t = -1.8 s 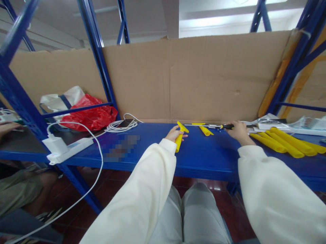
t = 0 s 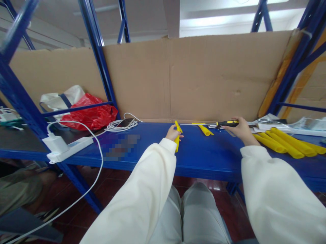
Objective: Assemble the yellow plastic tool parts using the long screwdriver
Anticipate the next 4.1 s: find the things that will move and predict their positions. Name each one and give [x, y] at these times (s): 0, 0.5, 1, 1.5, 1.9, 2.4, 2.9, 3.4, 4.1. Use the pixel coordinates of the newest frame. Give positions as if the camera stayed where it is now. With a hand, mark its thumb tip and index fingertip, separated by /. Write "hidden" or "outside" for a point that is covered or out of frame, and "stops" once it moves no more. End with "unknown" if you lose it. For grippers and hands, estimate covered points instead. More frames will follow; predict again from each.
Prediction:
right hand: [221, 125]/[229, 119] [231, 118]/[233, 117] [233, 116]/[236, 122] unknown

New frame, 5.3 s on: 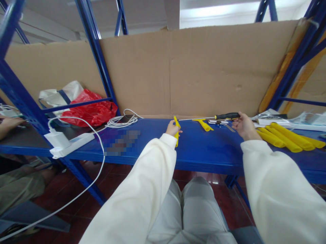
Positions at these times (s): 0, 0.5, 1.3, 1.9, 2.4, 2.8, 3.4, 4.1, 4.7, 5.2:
right hand: [236, 112]/[240, 116] [236, 106]/[241, 116] [235, 109]/[240, 117] [238, 105]/[239, 115] [236, 106]/[239, 115] unknown

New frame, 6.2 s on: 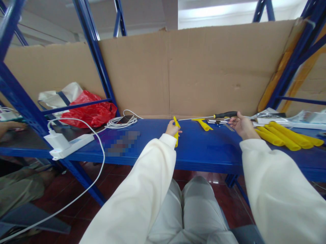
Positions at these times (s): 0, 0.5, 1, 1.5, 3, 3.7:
right hand: [234, 108]/[235, 115] [235, 107]/[234, 115] [235, 108]/[235, 115] [236, 111]/[234, 114] [231, 110]/[231, 117] [234, 114]/[235, 116]

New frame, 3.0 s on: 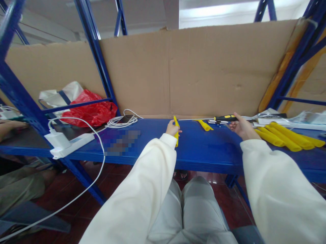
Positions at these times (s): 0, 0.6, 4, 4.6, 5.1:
long black and yellow screwdriver: [216, 119] [218, 122] [228, 133] stops
black and white packaging card: hidden hidden hidden [211, 107] [202, 109]
left hand: [180, 128]/[176, 120] [178, 128]/[173, 118] [183, 131]/[181, 123] stops
right hand: [231, 110]/[232, 117] [234, 115]/[235, 117] [220, 122]/[223, 121] [217, 106]/[224, 104] [203, 112]/[209, 113]

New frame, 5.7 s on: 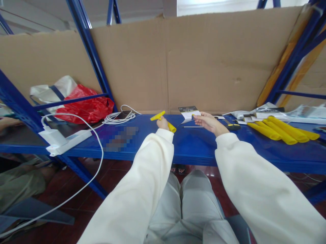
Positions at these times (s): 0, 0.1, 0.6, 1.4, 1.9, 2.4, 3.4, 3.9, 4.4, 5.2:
yellow plastic scraper: [165, 122] [165, 122] [165, 119] [188, 122] [195, 127] [189, 129] hidden hidden [270, 125] [270, 125]
yellow plastic scraper: [200, 117] [200, 117] [200, 117] [200, 117] [200, 117] [200, 117] [200, 117] [200, 117] [200, 117] [190, 119]
black and white packaging card: [189, 113] [188, 114] [186, 117] [186, 116] [188, 110] [174, 114] hidden hidden [248, 117] [248, 117]
left hand: [162, 116]/[164, 116] [162, 117]/[164, 115] [166, 113]/[164, 114] [184, 109]/[184, 111] [185, 109]/[186, 113] [181, 116]/[178, 115] [179, 123]/[179, 119] [180, 123]/[182, 122] [180, 125]/[183, 124] [183, 121]/[180, 118]
right hand: [189, 117]/[196, 114] [189, 118]/[195, 115] [188, 122]/[191, 118] [187, 120]/[189, 118] [188, 115]/[192, 116] [181, 125]/[180, 118] unknown

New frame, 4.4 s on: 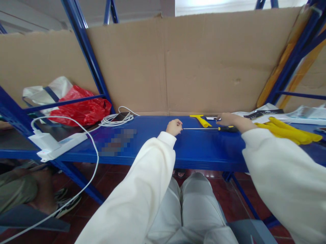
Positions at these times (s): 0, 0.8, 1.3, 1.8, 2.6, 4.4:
long black and yellow screwdriver: [220, 129] [220, 129] [220, 129] [220, 129] [221, 130] [211, 133]
yellow plastic scraper: [201, 121] [190, 121] [181, 128] [177, 126] [179, 118] [181, 123]
left hand: [180, 126]/[183, 125] [182, 122]/[180, 119] [183, 122]/[184, 121] [179, 125]/[180, 120] [178, 123]/[180, 117] [178, 129]/[181, 123]
right hand: [216, 122]/[214, 122] [190, 120]/[188, 118] [180, 129]/[177, 126] [191, 122]/[189, 124] [220, 130]/[219, 130] [245, 122]/[241, 122]

